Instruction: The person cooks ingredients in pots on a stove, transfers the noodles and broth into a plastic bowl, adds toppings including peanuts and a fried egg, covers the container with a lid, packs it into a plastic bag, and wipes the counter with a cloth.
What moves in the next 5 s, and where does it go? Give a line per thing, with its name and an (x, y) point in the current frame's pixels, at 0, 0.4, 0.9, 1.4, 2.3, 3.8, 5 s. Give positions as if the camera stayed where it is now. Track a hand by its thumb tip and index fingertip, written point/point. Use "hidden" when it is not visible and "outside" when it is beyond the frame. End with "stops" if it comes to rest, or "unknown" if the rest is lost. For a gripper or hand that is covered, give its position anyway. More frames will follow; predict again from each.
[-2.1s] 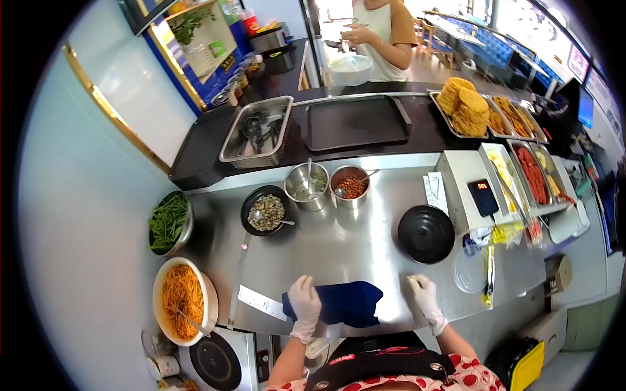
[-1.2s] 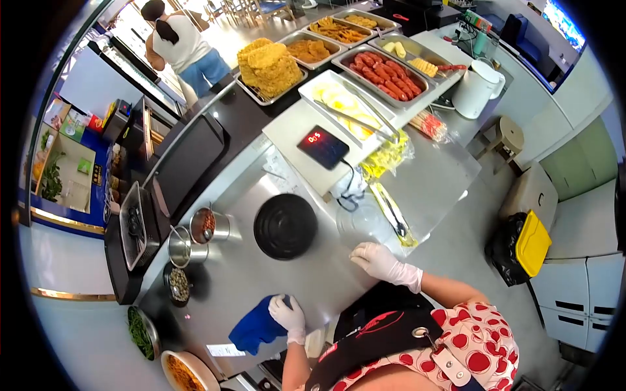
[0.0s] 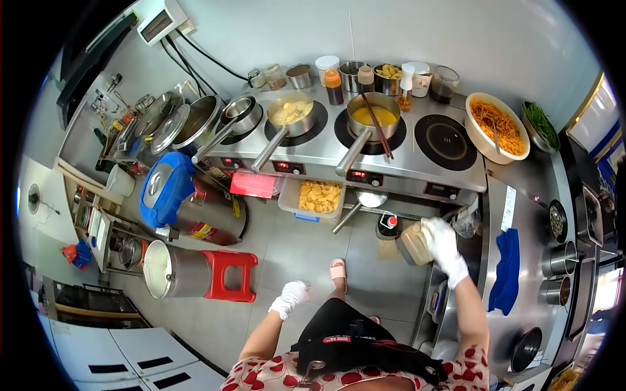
long dark wooden chopsticks: (378, 126) (378, 126) (375, 110) (304, 98) (306, 101) (320, 121) (403, 173)
left hand: (312, 290)/(309, 287) (265, 232)/(263, 230) (248, 159)/(250, 162) (267, 159)/(269, 161) (266, 156)/(269, 159) (262, 149)/(262, 152) (397, 147)/(404, 152)
right hand: (424, 229)/(425, 224) (388, 121)/(379, 109) (366, 105)/(360, 97) (289, 97)/(290, 99) (290, 99)/(290, 98) (307, 108)/(307, 105) (510, 231)/(514, 231)

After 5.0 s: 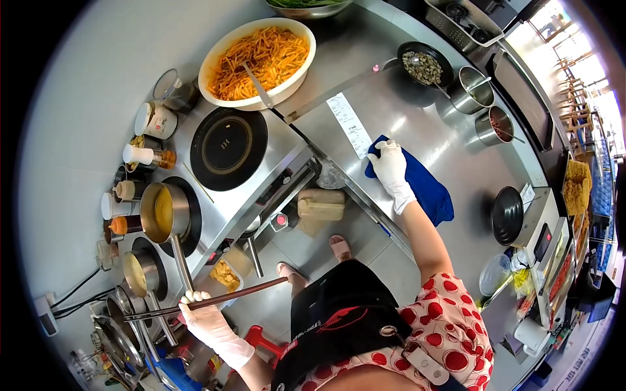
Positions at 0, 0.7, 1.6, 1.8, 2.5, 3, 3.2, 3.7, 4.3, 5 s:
long dark wooden chopsticks: (207, 302) (210, 299) (344, 261) (452, 205) (543, 181) (553, 170) (560, 212) (550, 330) (548, 372) (559, 350)
white paper order receipt: (349, 124) (349, 124) (439, 166) (495, 193) (536, 191) (523, 199) stops
left hand: (180, 301)/(186, 298) (184, 298)/(192, 298) (357, 215)/(359, 209) (470, 205)/(468, 198) (543, 193)/(540, 190) (555, 181)/(548, 175) (570, 205)/(566, 206) (552, 330)/(550, 325) (548, 372)/(546, 372) (567, 348)/(567, 350)
right hand: (373, 154)/(377, 148) (370, 149)/(372, 148) (459, 191)/(459, 160) (511, 219)/(514, 192) (537, 211)/(541, 204) (537, 218)/(538, 217) (518, 288)/(517, 285) (478, 371)/(475, 369) outside (571, 337)/(571, 335)

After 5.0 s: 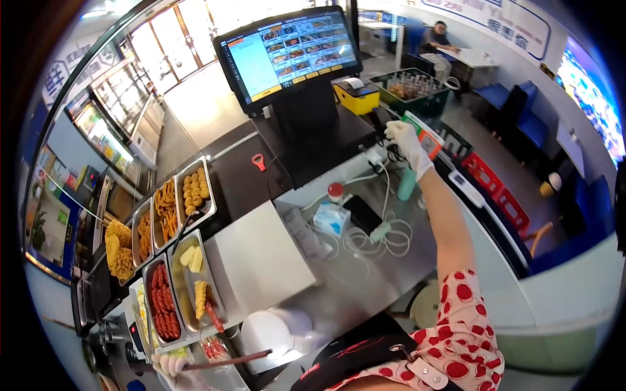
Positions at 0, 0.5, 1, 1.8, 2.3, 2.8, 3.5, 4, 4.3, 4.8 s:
long dark wooden chopsticks: (186, 367) (266, 320) (225, 381) outside hidden hidden outside (95, 337) (110, 315) (115, 318)
white paper order receipt: hidden hidden hidden outside hidden hidden hidden (98, 358) (108, 332) (116, 327)
left hand: (154, 363)/(157, 363) (177, 363)/(180, 359) outside/(187, 380) outside outside unknown
right hand: (388, 125)/(385, 126) (360, 79)/(363, 77) (362, 82)/(365, 82) outside outside outside outside (117, 361)/(111, 356) (123, 337)/(120, 330) (137, 334)/(140, 334)

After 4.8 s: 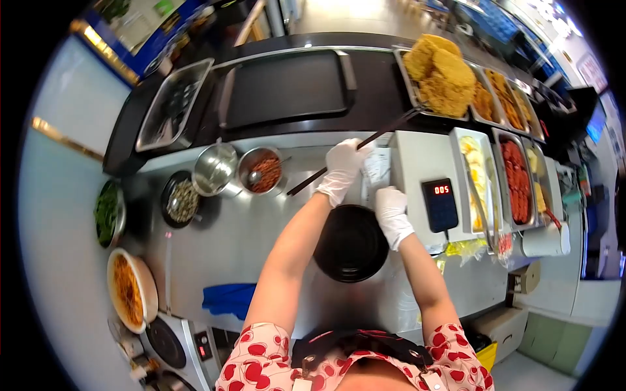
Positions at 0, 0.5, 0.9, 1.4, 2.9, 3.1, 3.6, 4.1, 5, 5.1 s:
long dark wooden chopsticks: (354, 150) (161, 308) outside outside outside outside outside outside outside outside
white paper order receipt: (377, 171) (284, 285) hidden hidden hidden hidden hidden hidden hidden hidden
sauce squeeze bottle with beige cap: outside outside outside outside outside outside outside outside stops
left hand: (373, 148)/(362, 145) (170, 312)/(187, 301) outside outside outside outside outside outside outside outside
right hand: (385, 195)/(385, 198) (282, 325)/(267, 314) outside outside outside outside outside outside/(147, 390) outside outside

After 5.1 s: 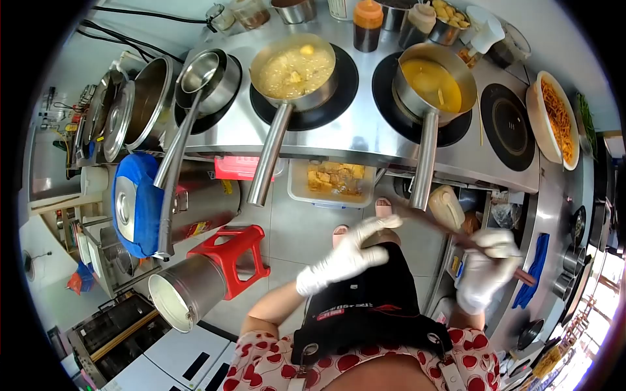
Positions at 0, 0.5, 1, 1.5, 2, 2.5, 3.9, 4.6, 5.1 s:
long dark wooden chopsticks: (455, 238) (551, 244) (536, 229) (539, 196) (553, 164) (529, 135) (336, 84) (258, 111) (219, 121)
oil spray bottle with white top: (480, 43) (480, 43) (480, 43) (480, 43) (480, 43) (480, 43) (480, 43) (479, 43) (392, 50)
handful of fried tofu skin pieces: hidden (322, 173) (320, 172) (318, 176) (306, 134) (292, 69) stops
left hand: (388, 248)/(396, 224) (325, 181)/(333, 176) (326, 180)/(327, 178) (326, 179)/(321, 173) (304, 136)/(290, 123) (279, 62)/(265, 54) (335, 104)/(309, 68) (267, 95)/(269, 93) (231, 99)/(236, 93)
right hand: (517, 256)/(489, 257) (534, 296)/(540, 284) (532, 282)/(533, 271) (554, 261)/(550, 252) (579, 224)/(573, 219) (574, 194)/(564, 184) (338, 96)/(332, 83) (475, 27)/(482, 23) (364, 18)/(358, 5)

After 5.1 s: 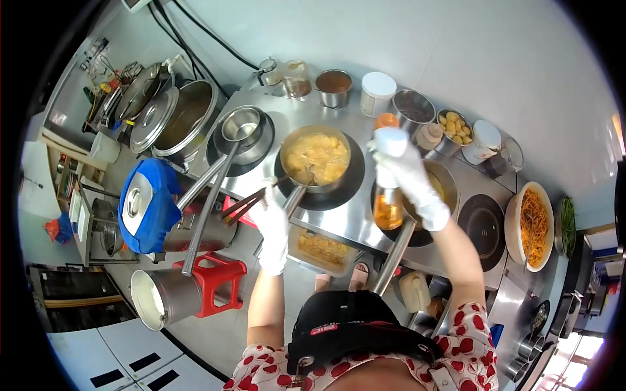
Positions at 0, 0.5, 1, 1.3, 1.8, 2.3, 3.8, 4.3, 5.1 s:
long dark wooden chopsticks: (256, 197) (246, 200) (255, 192) (269, 196) (338, 186) (372, 175) (341, 188) (345, 193) (427, 218)
oil spray bottle with white top: (389, 179) (353, 195) (409, 179) (491, 171) (474, 164) stops
left hand: (269, 186)/(273, 181) (258, 190)/(261, 185) (268, 186)/(271, 179) (279, 187)/(282, 178) (333, 183)/(336, 172) (283, 223)/(262, 205) (260, 241)/(261, 235) (257, 243)/(265, 249) (299, 225)/(303, 228)
right hand: (376, 156)/(376, 141) (332, 176)/(336, 165) (413, 159)/(412, 148) (497, 157)/(504, 152) (430, 195)/(445, 174) (373, 175)/(368, 168) (339, 193)/(338, 185) (345, 202)/(347, 187) (417, 247)/(417, 234)

